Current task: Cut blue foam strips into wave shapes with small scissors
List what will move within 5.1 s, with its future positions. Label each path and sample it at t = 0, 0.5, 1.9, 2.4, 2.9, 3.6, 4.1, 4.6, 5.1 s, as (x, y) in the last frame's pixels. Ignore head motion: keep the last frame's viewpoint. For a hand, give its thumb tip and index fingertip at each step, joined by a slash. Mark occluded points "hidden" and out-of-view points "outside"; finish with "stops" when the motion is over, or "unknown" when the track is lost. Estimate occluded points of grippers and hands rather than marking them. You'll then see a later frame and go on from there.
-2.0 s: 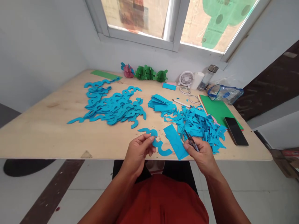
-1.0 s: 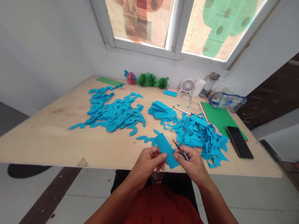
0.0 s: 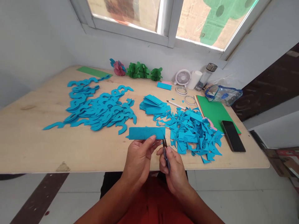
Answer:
small dark scissors: (166, 151) (163, 149) stops
rectangular blue foam strip: (147, 133) (145, 134) (144, 137) (140, 139) (142, 140) (142, 139) (142, 140) stops
left hand: (158, 136)/(156, 135) (157, 136)/(154, 136) (154, 138)/(153, 140) (155, 141)/(152, 143) (155, 141)/(153, 142) (156, 141)/(153, 143) (157, 142)/(153, 144) (157, 143)/(154, 143) (158, 144)/(156, 146)
right hand: (167, 146)/(159, 156) (166, 144)/(157, 151) (165, 146)/(158, 157) (162, 149)/(156, 160) (163, 150)/(156, 162) stops

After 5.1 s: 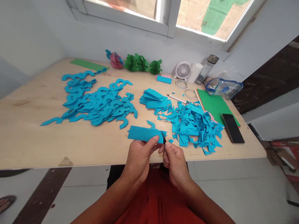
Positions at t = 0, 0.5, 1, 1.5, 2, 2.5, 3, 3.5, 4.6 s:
rectangular blue foam strip: (147, 134) (146, 134) (146, 133) (147, 134) (147, 133) (149, 131) (150, 132) (151, 132) (153, 134)

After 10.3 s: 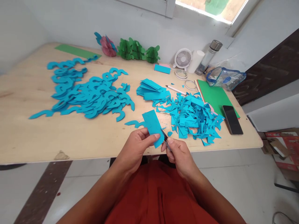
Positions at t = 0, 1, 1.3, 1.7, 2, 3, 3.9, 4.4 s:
left hand: (162, 135)/(159, 140) (163, 137)/(163, 139) (161, 136)/(161, 136) (161, 134)/(161, 137) (161, 134)/(158, 137) (160, 134)/(154, 140) (159, 130)/(156, 136) (160, 133)/(154, 135)

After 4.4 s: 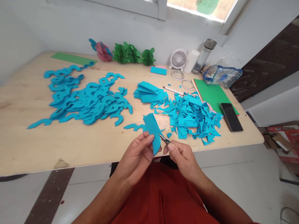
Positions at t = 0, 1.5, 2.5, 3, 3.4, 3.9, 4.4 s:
left hand: (157, 136)/(152, 137) (160, 139)/(152, 134) (161, 139)/(155, 131) (161, 139)/(154, 135) (161, 140)/(156, 136) (162, 141)/(156, 137) (161, 141)/(153, 138)
right hand: (169, 144)/(164, 157) (168, 147)/(166, 153) (171, 145)/(169, 155) (170, 146)/(170, 156) stops

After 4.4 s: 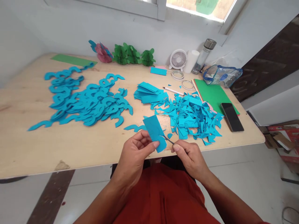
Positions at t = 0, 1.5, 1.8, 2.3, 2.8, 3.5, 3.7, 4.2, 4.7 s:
small dark scissors: (171, 142) (176, 138) (174, 138) (174, 139) (172, 143) hidden hidden hidden hidden
rectangular blue foam strip: (155, 133) (153, 131) (152, 133) (153, 134) (153, 135) (160, 141) stops
left hand: (162, 142)/(154, 139) (161, 139)/(156, 135) (161, 139)/(158, 135) (156, 136)/(154, 141) (156, 135)/(153, 144) (164, 140)/(159, 147) (163, 140)/(158, 147) (164, 140)/(157, 150) (164, 140)/(158, 150)
right hand: (173, 145)/(173, 157) (177, 142)/(171, 149) (165, 141)/(167, 147) (166, 142)/(168, 148) (177, 145)/(171, 157) (172, 144)/(168, 159) (172, 143)/(166, 158) (169, 144)/(163, 159) (167, 144)/(163, 159)

